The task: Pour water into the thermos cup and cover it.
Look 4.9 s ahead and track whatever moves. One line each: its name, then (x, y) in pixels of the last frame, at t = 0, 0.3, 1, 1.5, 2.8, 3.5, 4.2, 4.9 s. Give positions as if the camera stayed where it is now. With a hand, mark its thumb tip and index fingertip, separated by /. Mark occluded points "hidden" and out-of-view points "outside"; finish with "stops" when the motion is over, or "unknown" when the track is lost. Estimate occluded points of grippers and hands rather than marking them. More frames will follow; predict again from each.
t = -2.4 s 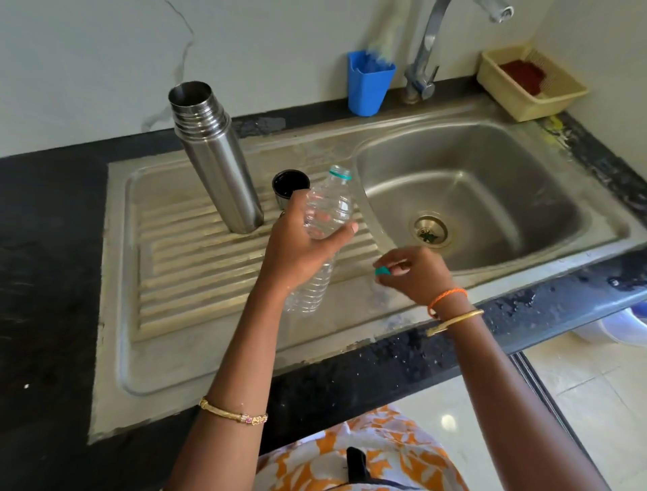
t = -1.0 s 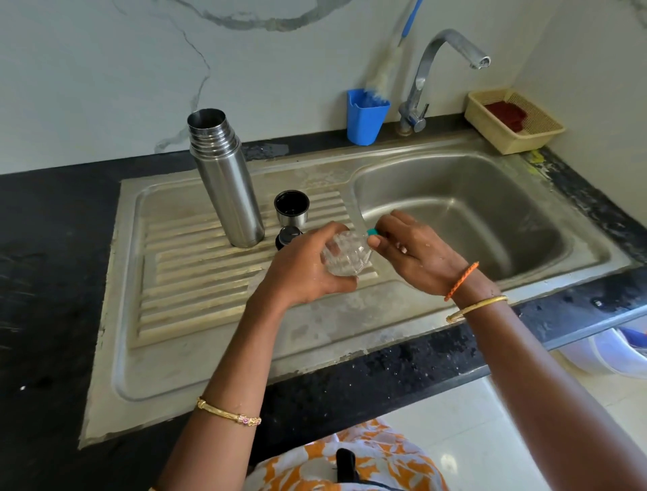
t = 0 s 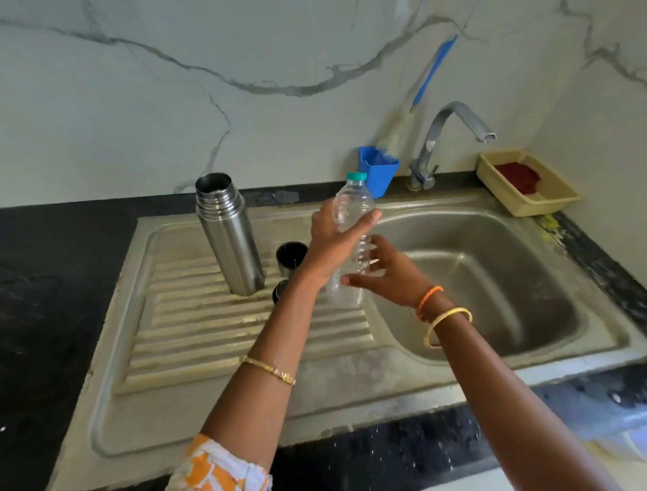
clear plastic bottle: (350, 241) (335, 152) (324, 149) (319, 152) stops
teal bottle cap: (356, 177) (334, 112) (324, 113) stops
steel thermos flask: (231, 239) (231, 239) (231, 239) (231, 239) (232, 236) (267, 275) (268, 283) (268, 282)
black thermos stopper: (280, 293) (280, 293) (280, 293) hidden (300, 259) (265, 196) (252, 224) (255, 230)
left hand: (382, 209)/(355, 196) (345, 159)/(318, 151) (322, 163)/(297, 146) (338, 183)/(333, 167) (259, 237)/(224, 215) (293, 279)/(264, 258) (296, 284)/(264, 262) (296, 288)/(266, 264)
right hand: (342, 283)/(355, 242) (326, 186)/(341, 159) (318, 173)/(337, 155) (355, 161)/(356, 172) (286, 274)/(310, 245) (272, 219)/(259, 163) (221, 240)/(270, 216) (264, 244)/(267, 199)

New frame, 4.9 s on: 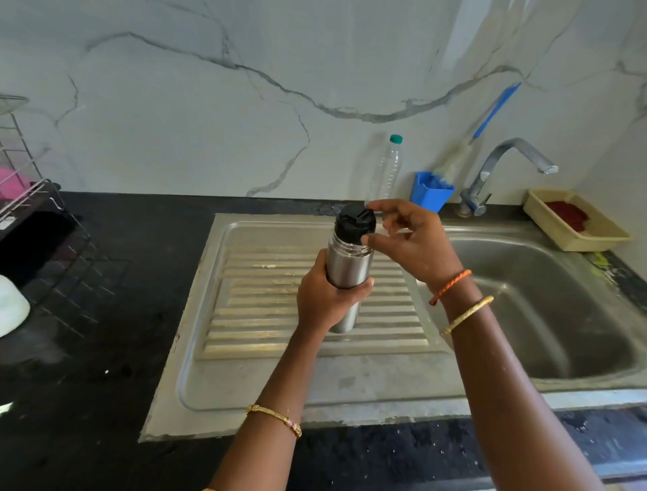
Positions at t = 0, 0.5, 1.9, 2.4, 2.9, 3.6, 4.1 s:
steel thermos flask: (347, 275) (346, 275) (329, 272) (318, 271) (320, 262) (327, 266) (336, 270)
black thermos stopper: (355, 224) (356, 220) (337, 214) (317, 215) (324, 206) (312, 214) (322, 223)
steel thermos cup lid: (358, 260) (358, 260) (358, 260) (358, 260) (358, 260) (355, 263) (376, 218)
left hand: (374, 283)/(346, 260) (374, 282)/(346, 259) (357, 278)/(330, 247) (349, 273)/(323, 249) (337, 248)/(314, 247) (354, 260)/(316, 239) (362, 268)/(327, 247)
right hand: (362, 236)/(369, 199) (341, 226)/(385, 199) (315, 227)/(335, 187) (300, 219)/(302, 207) (314, 195)/(329, 183) (351, 272)/(343, 235) (372, 201)/(384, 205)

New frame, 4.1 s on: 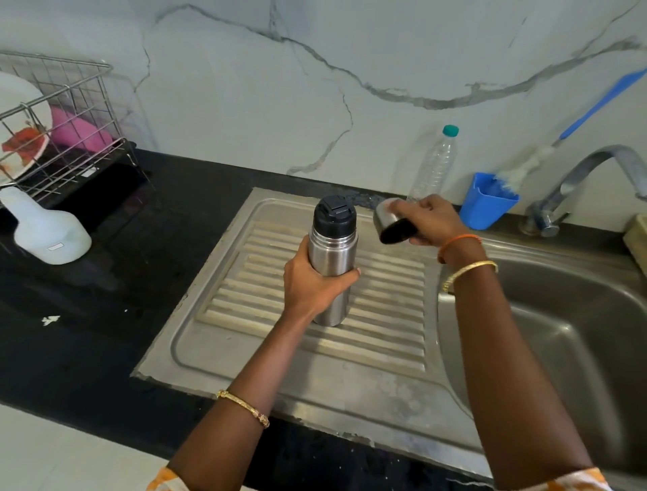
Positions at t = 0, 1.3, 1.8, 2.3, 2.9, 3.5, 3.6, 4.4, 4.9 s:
steel thermos flask: (332, 269) (333, 273) (333, 272) (332, 274) (333, 275) (333, 274) (333, 274) (357, 261) (373, 290)
steel thermos cup lid: (394, 221) (331, 224) (331, 221) (333, 223) (330, 226) (329, 223) (330, 222) (378, 179) (403, 191)
left hand: (359, 273)/(329, 243) (360, 278)/(332, 248) (360, 277)/(333, 247) (359, 279)/(334, 247) (362, 279)/(333, 247) (360, 280)/(333, 245) (359, 281)/(332, 245) (389, 264)/(373, 227) (402, 292)/(402, 261)
right hand: (388, 202)/(405, 208) (296, 205)/(348, 201) (347, 216)/(349, 210) (318, 252)/(350, 199) (303, 219)/(355, 212) (316, 232)/(357, 198) (323, 246)/(334, 188) (365, 193)/(381, 146) (375, 199)/(364, 163)

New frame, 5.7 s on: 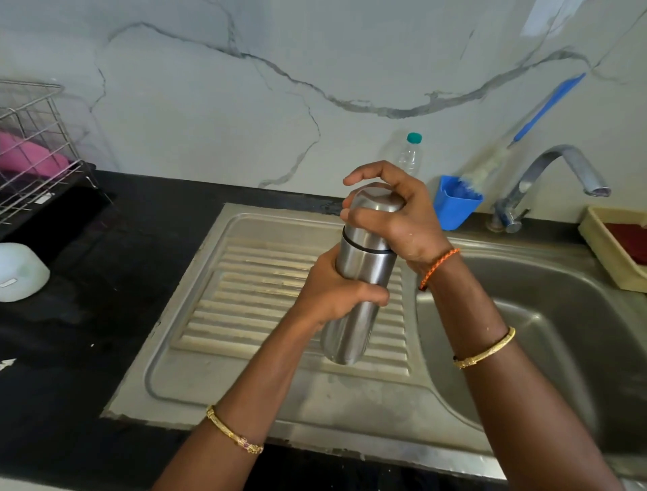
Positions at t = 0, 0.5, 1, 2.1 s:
steel thermos flask: (357, 294) (360, 279) (338, 247) (332, 251)
steel thermos cup lid: (374, 215) (378, 211) (343, 189) (339, 199)
left hand: (385, 300)/(375, 269) (385, 290)/(374, 254) (361, 252)/(344, 219) (354, 257)/(334, 224)
right hand: (345, 216)/(347, 185) (356, 198)/(378, 160) (327, 279)/(340, 231) (321, 280)/(337, 241)

